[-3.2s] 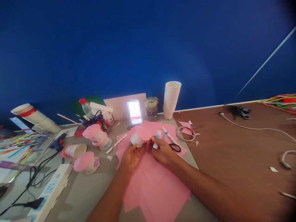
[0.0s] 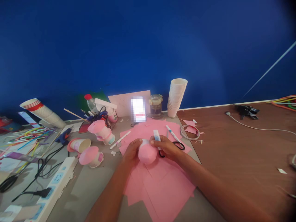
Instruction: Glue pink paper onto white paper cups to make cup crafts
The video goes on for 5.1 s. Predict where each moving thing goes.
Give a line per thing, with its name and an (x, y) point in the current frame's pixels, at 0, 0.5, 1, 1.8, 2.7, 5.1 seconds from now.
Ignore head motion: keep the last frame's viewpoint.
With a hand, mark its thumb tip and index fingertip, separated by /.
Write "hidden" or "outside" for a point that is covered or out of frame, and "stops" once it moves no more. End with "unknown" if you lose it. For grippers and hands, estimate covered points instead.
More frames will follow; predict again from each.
white paper cup with pink paper cap: (148, 152) (145, 149) (141, 139) (141, 135) (140, 134) (151, 136)
white and blue glue stick: (157, 137) (159, 136) (157, 139) (158, 139) (157, 139) (165, 131)
left hand: (143, 140)/(145, 142) (140, 139)/(142, 141) (138, 135)/(141, 134) (136, 136)/(138, 130) (134, 136)/(138, 130) unknown
right hand: (151, 141)/(155, 145) (152, 139)/(156, 143) (151, 139)/(152, 144) (151, 140)/(152, 143) (149, 140)/(147, 137) (158, 135)/(159, 132)

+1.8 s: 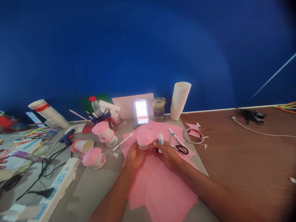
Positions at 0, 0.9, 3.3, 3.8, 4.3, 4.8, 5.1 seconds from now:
white paper cup with pink paper cap: (144, 138) (143, 137) (154, 139) (156, 137) (151, 137) (146, 137) (144, 139)
white and blue glue stick: (161, 142) (161, 142) (168, 134) (169, 135) (166, 137) stops
right hand: (154, 143)/(155, 146) (152, 143)/(150, 140) (161, 138)/(162, 135) (161, 136)/(162, 133) (158, 138)/(160, 133) (156, 139)/(155, 136) (156, 138)/(155, 136)

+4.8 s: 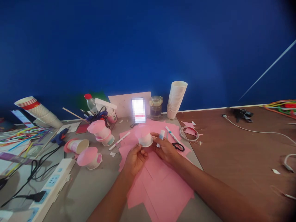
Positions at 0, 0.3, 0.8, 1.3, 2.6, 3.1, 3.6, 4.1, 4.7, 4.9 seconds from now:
white paper cup with pink paper cap: (144, 136) (142, 137) (144, 141) (145, 143) (147, 148) (150, 144) (150, 143) (146, 141) (145, 140) (145, 138)
white and blue glue stick: (161, 137) (162, 136) (164, 134) (165, 132) (162, 134) (164, 132) stops

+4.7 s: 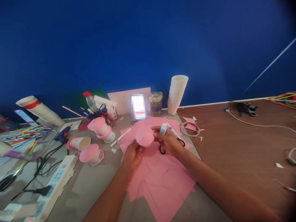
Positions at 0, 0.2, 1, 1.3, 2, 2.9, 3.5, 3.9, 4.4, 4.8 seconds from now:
white and blue glue stick: (163, 130) (165, 129) (161, 134) (161, 134) (169, 129) (163, 132) (164, 131) (164, 132) (162, 132) (161, 132)
left hand: (141, 140)/(140, 140) (140, 140)/(139, 141) (140, 141)/(142, 139) (140, 142)/(144, 137) (142, 144)/(142, 143) (148, 149)/(151, 145) (148, 149)/(152, 143) (147, 149)/(150, 142) (149, 150)/(151, 143) (149, 151)/(151, 142)
right hand: (154, 133)/(153, 129) (156, 131)/(155, 127) (152, 136)/(149, 133) (152, 136)/(151, 134) (159, 128)/(159, 126) (157, 132)/(157, 135) (157, 130)/(157, 130) (159, 130)/(159, 134) (157, 131)/(158, 136) (157, 132)/(158, 135)

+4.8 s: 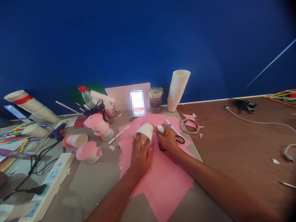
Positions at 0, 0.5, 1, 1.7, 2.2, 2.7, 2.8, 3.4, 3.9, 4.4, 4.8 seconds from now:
white and blue glue stick: (160, 129) (166, 128) (165, 127) (163, 128) (162, 129) (162, 130) (162, 130) (167, 127) (166, 127) (162, 129) (161, 131)
left hand: (148, 148)/(150, 140) (147, 148)/(149, 138) (149, 149)/(151, 140) (151, 151)/(153, 142) (152, 151)/(154, 144) (152, 152)/(154, 144) (152, 152)/(154, 144) (148, 148)/(147, 140) (148, 148)/(147, 141) (150, 151)/(151, 142) (152, 152)/(153, 142)
right hand: (156, 129)/(157, 132) (158, 128)/(157, 129) (157, 127)/(156, 125) (156, 128)/(155, 125) (157, 129)/(157, 131) (157, 130)/(157, 132) (157, 130)/(157, 132) (158, 127)/(154, 124) (157, 128)/(152, 124) (156, 129)/(155, 131) (158, 131)/(157, 133)

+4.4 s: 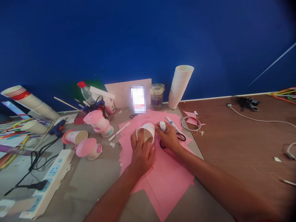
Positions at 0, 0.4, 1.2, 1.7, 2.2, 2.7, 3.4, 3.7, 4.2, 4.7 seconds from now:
white paper cup with pink paper cap: (147, 132) (149, 133) (147, 132) (142, 128) (145, 131) (145, 131) (148, 131) (148, 131) (145, 130) (143, 138)
left hand: (151, 148)/(152, 139) (152, 149)/(154, 140) (152, 148)/(152, 139) (140, 135)/(140, 130) (142, 135)/(144, 135) (139, 136)/(140, 137) (140, 134)/(141, 138) (140, 135)/(142, 138) (137, 135)/(140, 136) (140, 137)/(140, 129)
right hand: (156, 126)/(155, 128) (159, 128)/(157, 130) (158, 128)/(155, 126) (156, 127)/(153, 121) (154, 129)/(151, 121) (158, 125)/(155, 119) (155, 129)/(153, 118) (156, 129)/(152, 119) (158, 126)/(155, 122) (158, 128)/(155, 131)

